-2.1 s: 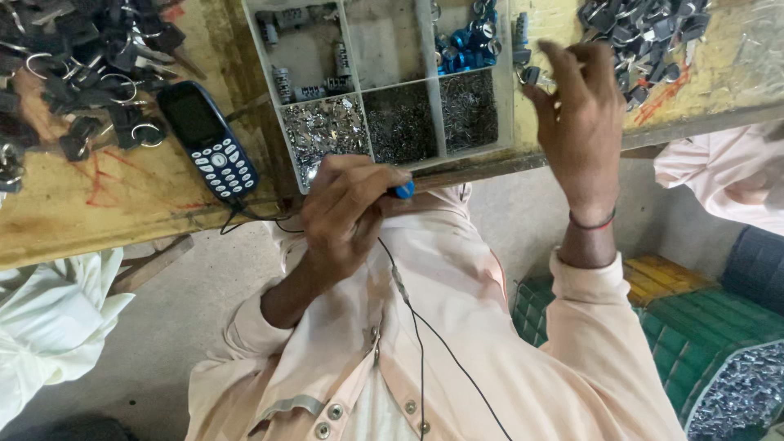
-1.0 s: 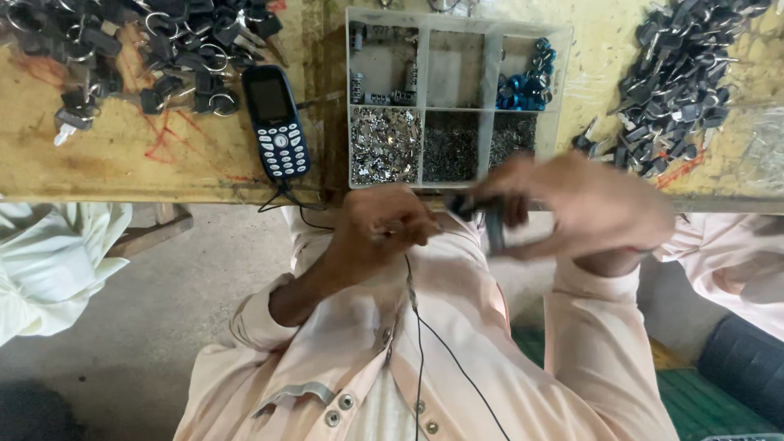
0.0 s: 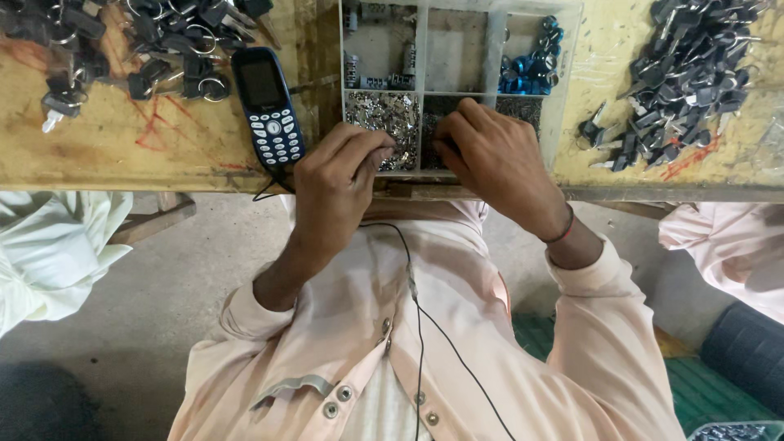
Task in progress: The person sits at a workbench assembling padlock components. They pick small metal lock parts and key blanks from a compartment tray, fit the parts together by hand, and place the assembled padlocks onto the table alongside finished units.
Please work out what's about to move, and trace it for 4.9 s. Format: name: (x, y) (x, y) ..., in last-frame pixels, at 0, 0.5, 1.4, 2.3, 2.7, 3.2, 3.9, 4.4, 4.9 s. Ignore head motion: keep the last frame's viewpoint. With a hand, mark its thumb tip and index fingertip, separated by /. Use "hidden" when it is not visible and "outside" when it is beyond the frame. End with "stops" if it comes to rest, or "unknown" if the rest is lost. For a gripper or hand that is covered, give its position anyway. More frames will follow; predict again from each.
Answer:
left hand: (388, 150)/(386, 139) (412, 158)/(413, 144) (442, 152)/(442, 139) (443, 167)/(451, 150) (446, 171)/(447, 163) (445, 185)/(444, 181) (452, 165)/(454, 157) (452, 175)/(455, 167) (445, 175)/(449, 169)
right hand: (436, 148)/(445, 136) (437, 149)/(447, 139) (471, 146)/(472, 140) (467, 155)/(468, 150) (461, 168)/(473, 158) (474, 167)/(483, 153) (488, 156)/(495, 155) (474, 172)/(468, 178) (470, 176)/(475, 174)

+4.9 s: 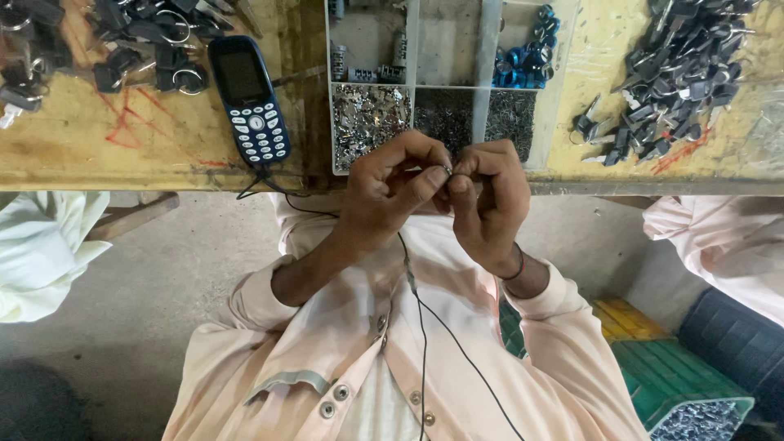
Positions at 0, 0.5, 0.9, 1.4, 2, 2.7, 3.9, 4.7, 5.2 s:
grey slotted lock cylinder: (401, 48) (401, 48) (401, 48) (422, 101) (445, 156) (447, 173) (462, 181) (447, 176) (436, 175)
left hand: (437, 172)/(441, 166) (435, 191)/(440, 185) (412, 182)/(419, 179) (418, 169)/(422, 164) (430, 167)/(422, 167) (432, 174)/(431, 170) (440, 196)/(446, 190) (428, 181)/(423, 182) (425, 175)/(416, 176)
right hand: (463, 173)/(468, 170) (450, 181)/(454, 182) (434, 93)/(439, 92) (417, 57)/(420, 29) (463, 148)/(450, 136) (472, 172)/(442, 156) (462, 188)/(450, 183) (456, 166)/(457, 158) (457, 166)/(459, 163)

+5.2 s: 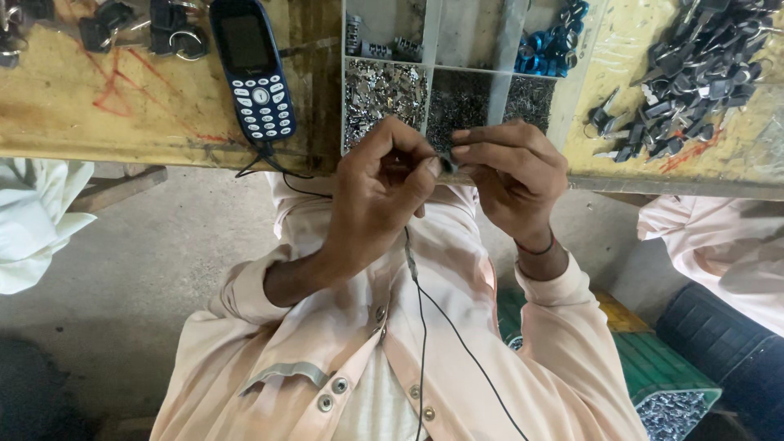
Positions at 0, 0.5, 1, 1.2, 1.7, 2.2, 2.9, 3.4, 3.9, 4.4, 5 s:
black keys on a ring: (600, 116) (600, 116) (600, 116) (600, 116) (607, 116) (560, 177) (583, 140) (597, 117) stops
grey slotted lock cylinder: (446, 163) (437, 161) (461, 165) (449, 169) (441, 181) (450, 177) (532, 120) (596, 74) stops
blue lock cap: hidden hidden (469, 166) (454, 169) (450, 183) (460, 179) (538, 127) (598, 86) stops
left hand: (438, 162)/(427, 163) (432, 168)/(435, 153) (451, 186)/(450, 176) (455, 191)/(447, 179) (455, 180)/(468, 162) (451, 185)/(474, 158) (420, 142)/(411, 128) (390, 139)/(379, 135) (437, 157)/(438, 139) (439, 154)/(446, 141) (437, 188)/(458, 175)
right hand: (469, 155)/(473, 151) (535, 45)/(534, 32) (494, 155)/(491, 147) (475, 174)/(484, 150) (588, 110)/(621, 102) (554, 162)/(553, 151) (623, 118)/(657, 76) (436, 131)/(446, 119) (469, 157)/(470, 147) (463, 158)/(461, 152) (462, 183)/(464, 166)

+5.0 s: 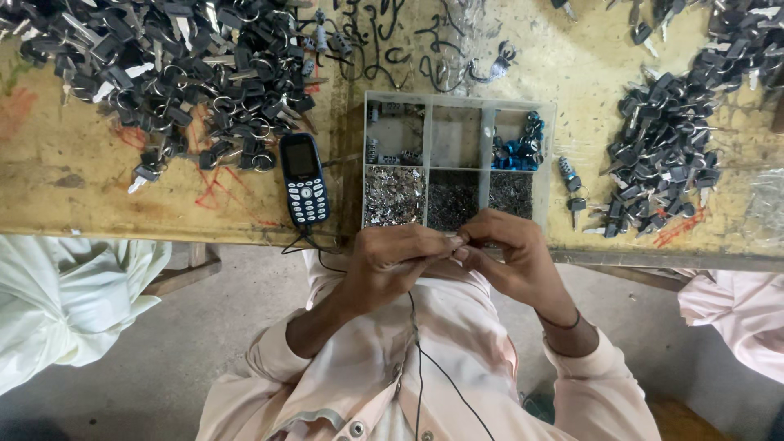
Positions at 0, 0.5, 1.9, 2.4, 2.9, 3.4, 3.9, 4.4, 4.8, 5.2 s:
grey slotted lock cylinder: hidden hidden hidden hidden hidden (454, 211) (451, 233) (460, 235) (451, 244) (470, 237)
blue lock cap: hidden hidden hidden hidden hidden hidden hidden hidden (543, 149) (484, 241)
left hand: (439, 258)/(454, 245) (436, 249)/(438, 242) (448, 248)/(450, 238) (440, 238)/(443, 231) (429, 244)/(437, 241) (429, 225)/(432, 227) (445, 242)/(432, 244) (447, 243)/(446, 224) (447, 248)/(452, 237) (451, 254)/(458, 243)
right hand: (464, 256)/(464, 242) (484, 234)/(487, 220) (463, 250)/(465, 243) (458, 243)/(469, 231) (446, 185)/(441, 169) (458, 219)/(449, 192) (470, 239)/(446, 216) (446, 246)/(445, 201) (545, 149)/(547, 148) (500, 243)/(495, 223)

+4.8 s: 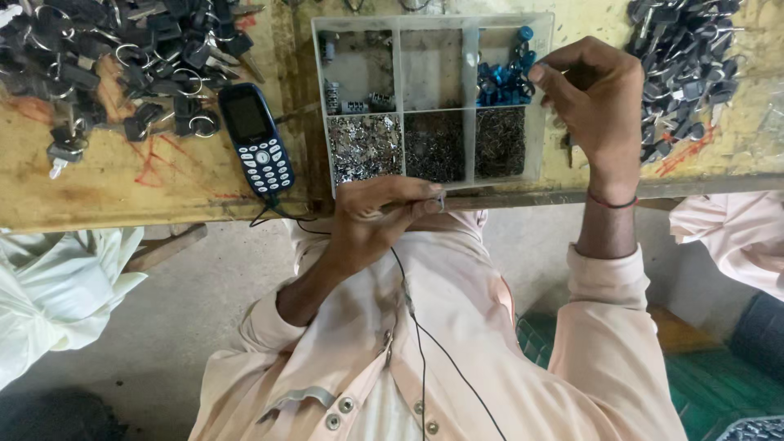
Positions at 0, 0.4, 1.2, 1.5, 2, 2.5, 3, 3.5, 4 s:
black keys on a ring: (568, 142) (568, 142) (568, 142) (580, 140) (477, 186) (473, 224) hidden hidden hidden
grey slotted lock cylinder: (562, 95) (562, 95) (562, 95) (563, 104) (468, 174) (484, 251) hidden hidden hidden
grey slotted lock cylinder: (436, 198) (456, 190) (447, 229) (443, 204) (434, 197) (441, 206) hidden hidden hidden
blue lock cap: (567, 105) (567, 105) (567, 105) (566, 113) (469, 177) (478, 239) hidden hidden hidden
blue lock cap: (537, 74) (472, 192) (456, 232) (453, 204) (446, 198) (449, 211) hidden hidden hidden
left hand: (432, 203)/(437, 191) (436, 210)/(443, 198) (452, 241)/(458, 213) (436, 208)/(451, 187) (440, 207)/(442, 178) (431, 214)/(428, 215) (379, 172)/(363, 171) (373, 177)/(377, 163) (421, 182)/(424, 168)
right hand: (539, 73)/(541, 72) (490, 192)/(483, 170) (470, 221)/(468, 180) (577, 137)/(601, 125) (479, 203)/(492, 188) (457, 288)/(425, 219) (443, 163)/(451, 153) (453, 153)/(454, 149) (442, 176)/(445, 173)

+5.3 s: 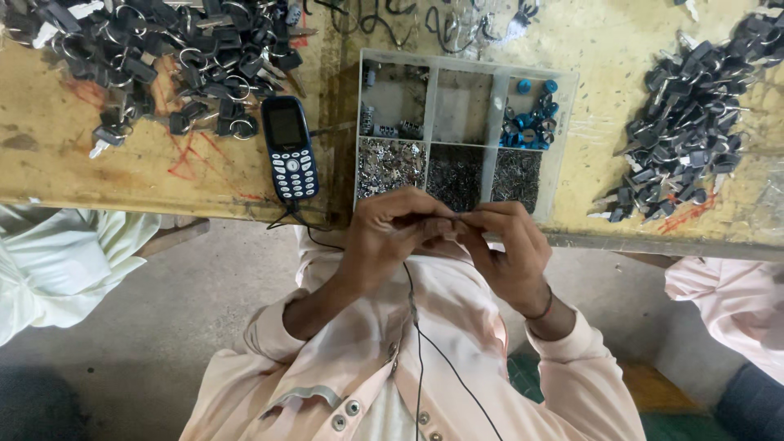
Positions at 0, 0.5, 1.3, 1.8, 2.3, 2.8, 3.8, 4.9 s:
grey slotted lock cylinder: (366, 119) (366, 119) (366, 119) (366, 119) (366, 119) (393, 150) (443, 209) (463, 218)
left hand: (444, 223)/(449, 215) (435, 213)/(433, 209) (452, 217)/(460, 216) (449, 220)/(457, 217) (441, 231)/(443, 222) (424, 219)/(428, 218) (436, 207)/(427, 208) (451, 238)/(451, 228)
right hand: (456, 224)/(468, 216) (514, 198)/(525, 191) (468, 223)/(477, 230) (465, 228)/(473, 224) (451, 236)/(457, 231) (376, 105)/(373, 89) (465, 223)/(448, 201) (482, 216)/(490, 208)

